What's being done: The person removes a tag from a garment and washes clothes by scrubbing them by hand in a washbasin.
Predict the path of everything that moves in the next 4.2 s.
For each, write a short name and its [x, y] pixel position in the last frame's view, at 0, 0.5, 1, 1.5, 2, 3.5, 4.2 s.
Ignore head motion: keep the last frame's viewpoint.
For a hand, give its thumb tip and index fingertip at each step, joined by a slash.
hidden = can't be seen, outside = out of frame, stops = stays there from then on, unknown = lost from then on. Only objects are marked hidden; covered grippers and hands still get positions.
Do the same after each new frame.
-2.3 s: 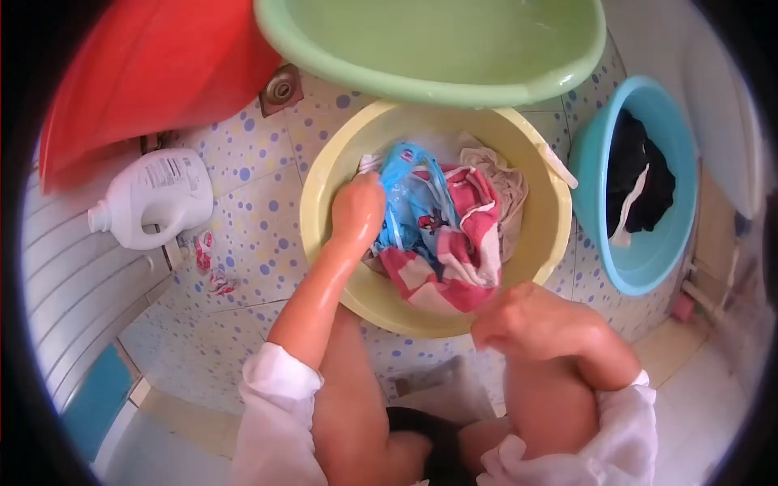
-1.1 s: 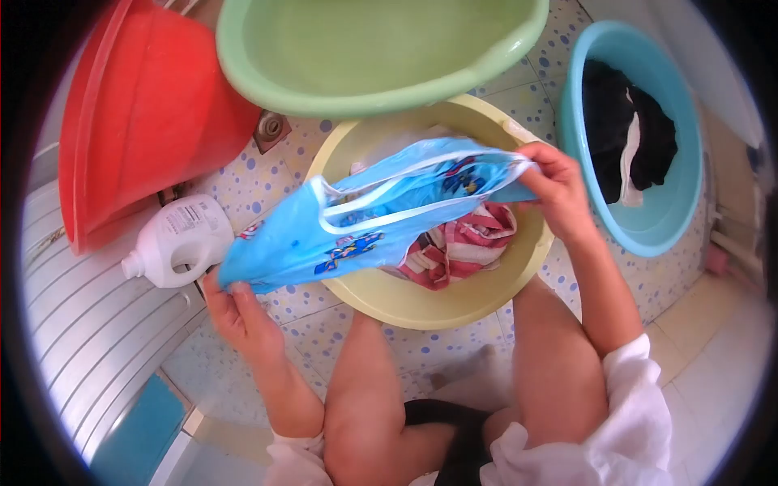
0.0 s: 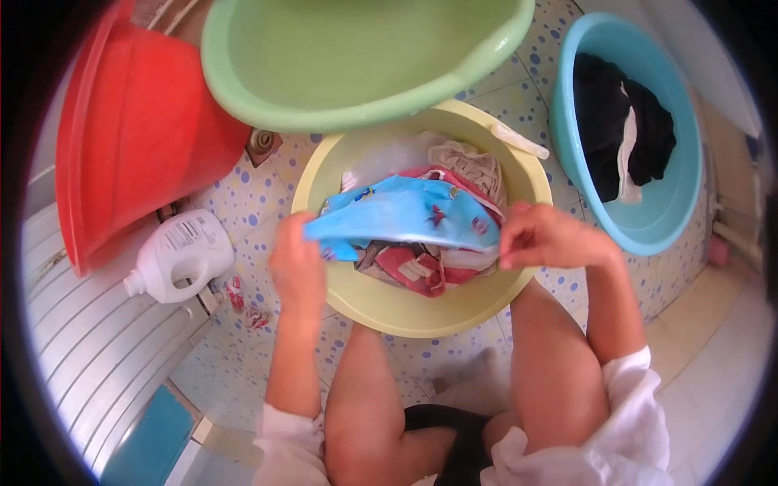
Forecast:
blue cartoon-print child's vest: [404, 216] [361, 293] [361, 228] [334, 234] [356, 242] [408, 228] [408, 228]
white and pink hang tag with string: hidden [436, 283] [425, 287] [392, 238] hidden [430, 250] [435, 256]
left hand: [308, 243]/[307, 223] [297, 386]/[276, 388] [195, 333]/[187, 307] [227, 283]/[229, 243] [197, 322]/[197, 286] [397, 221]/[404, 206] [404, 237]/[403, 227]
right hand: [507, 270]/[511, 262] [437, 257]/[420, 248] [471, 146]/[460, 124] [396, 243]/[389, 219] [474, 174]/[471, 163] [420, 244]/[425, 235] [413, 224]/[413, 227]

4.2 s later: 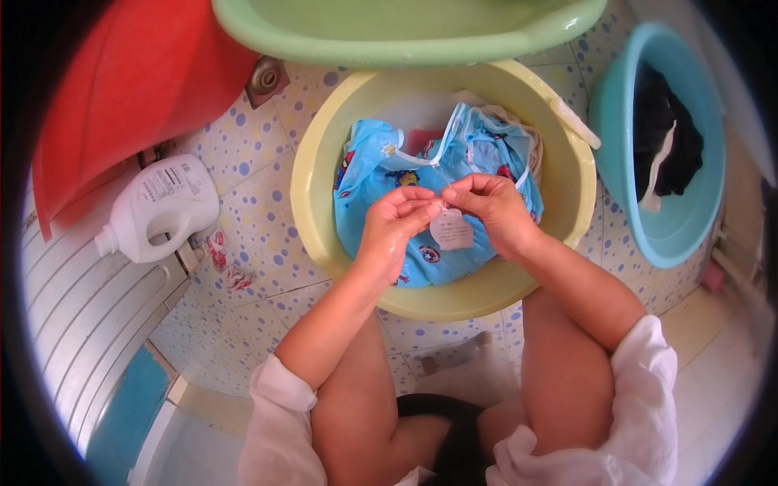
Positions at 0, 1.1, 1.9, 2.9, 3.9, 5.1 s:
white and pink hang tag with string: [451, 230] [450, 219] [450, 207] [441, 195] hidden hidden
left hand: [434, 207]/[432, 194] [429, 211]/[435, 208] [427, 205]/[432, 204] [429, 221]/[426, 215] [421, 191]/[423, 201] [436, 197]/[443, 218]
right hand: [449, 192]/[446, 195] [477, 191]/[474, 175] [447, 218]/[439, 200] [454, 212]/[449, 205] [450, 209]/[447, 211] [455, 210]/[450, 222]

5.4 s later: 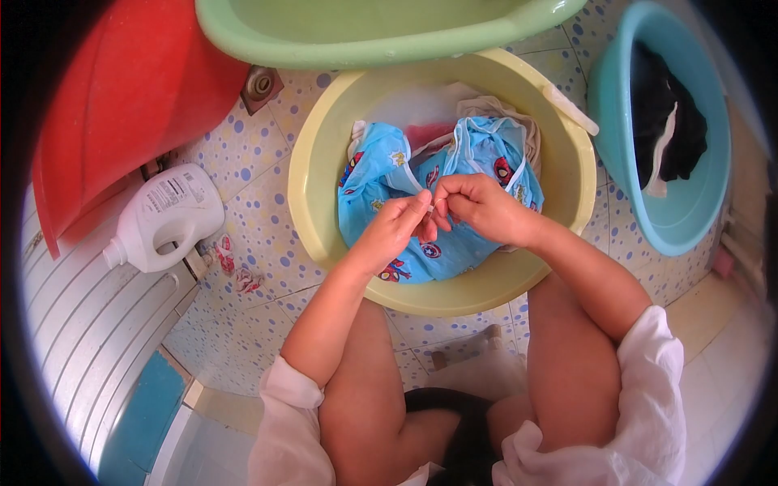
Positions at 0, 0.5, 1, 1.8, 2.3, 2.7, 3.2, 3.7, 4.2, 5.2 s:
blue cartoon-print child's vest: [438, 194] [438, 194] [438, 194] [438, 194] [438, 194] [438, 194] [433, 199] [435, 201] [434, 203] [437, 227]
left hand: [430, 194]/[440, 219] [414, 186]/[419, 216] [410, 188]/[417, 221] [413, 186]/[415, 223] [405, 185]/[412, 225] [422, 201]/[428, 231] [415, 208]/[422, 240] [425, 216]/[426, 235] [427, 237]/[418, 254] [451, 329]/[422, 329]
right hand: [451, 204]/[443, 216] [444, 207]/[441, 214] [448, 214]/[448, 226] [450, 214]/[447, 224] [453, 216]/[445, 229] [453, 211]/[449, 228] [452, 219]/[457, 229] [458, 229]/[452, 239] [447, 255]/[446, 252] [470, 327]/[484, 334]

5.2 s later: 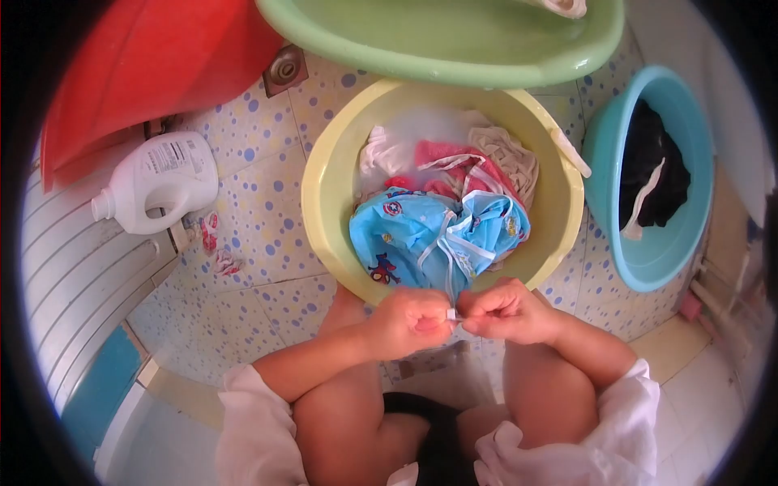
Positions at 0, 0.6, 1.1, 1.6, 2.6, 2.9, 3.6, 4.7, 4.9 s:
blue cartoon-print child's vest: [438, 237] [436, 223] [457, 252] [460, 261] [443, 214] [438, 219] [428, 218] [437, 222] [434, 221]
white and pink hang tag with string: hidden hidden hidden hidden [482, 317] [458, 226] [503, 262] [551, 211] [493, 238]
left hand: [448, 328]/[424, 324] [450, 277]/[449, 277] [437, 484]/outside [456, 471]/[470, 470] [444, 280]/[453, 283] [421, 182]/[428, 191] [446, 229]/[442, 202] [416, 198]/[424, 205] [421, 200]/[428, 205]
right hand: [468, 326]/[479, 334] [471, 282]/[464, 285] [530, 473]/[504, 461] outside [542, 270]/[527, 266] [493, 189]/[488, 164] [503, 217]/[490, 197] [556, 186]/[554, 154] [478, 234]/[477, 211]

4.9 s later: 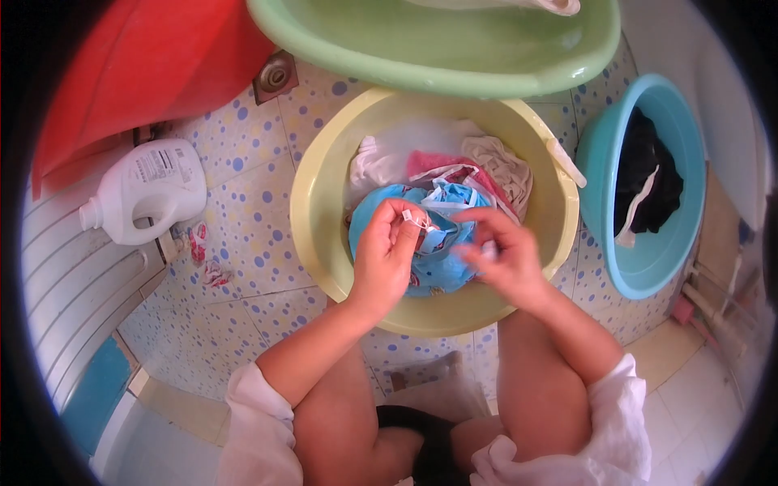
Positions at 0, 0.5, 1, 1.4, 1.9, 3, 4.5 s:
white and pink hang tag with string: [489, 253] [463, 254] [456, 255] [462, 252] [472, 244] [475, 242] [467, 251]
left hand: [414, 215]/[422, 220] [428, 228]/[430, 216] [302, 223]/[303, 220] [431, 250]/[428, 238] [437, 245]/[434, 241] [432, 242]/[430, 233] [430, 242]/[428, 240]
right hand: [473, 249]/[472, 226] [437, 259]/[448, 252] [444, 262]/[455, 254] [443, 258]/[447, 247] [442, 252]/[449, 247] [449, 243]/[453, 233] [451, 250]/[451, 241]

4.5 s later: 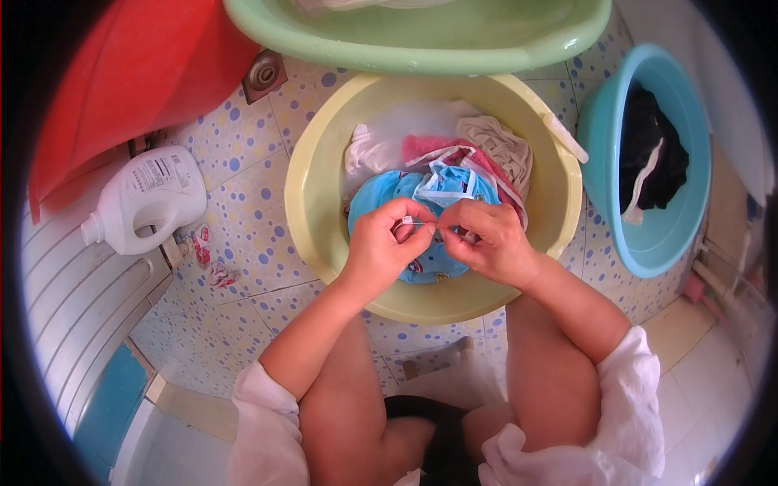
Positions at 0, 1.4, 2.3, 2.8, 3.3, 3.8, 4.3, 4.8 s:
white and pink hang tag with string: [466, 234] [482, 271] [483, 270] [484, 271] [484, 269] [486, 262] [488, 230] [453, 208]
left hand: [427, 227]/[425, 225] [428, 232]/[427, 226] [425, 232]/[422, 227] [425, 235]/[419, 231] [421, 231]/[419, 225] [430, 222]/[423, 222] [421, 214]/[433, 193] [444, 226]/[451, 184]
right hand: [448, 234]/[448, 225] [442, 237]/[444, 234] [446, 235]/[447, 228] [447, 238]/[447, 230] [446, 230]/[444, 221] [445, 221]/[440, 207] [489, 170]/[481, 157] [457, 213]/[444, 195]

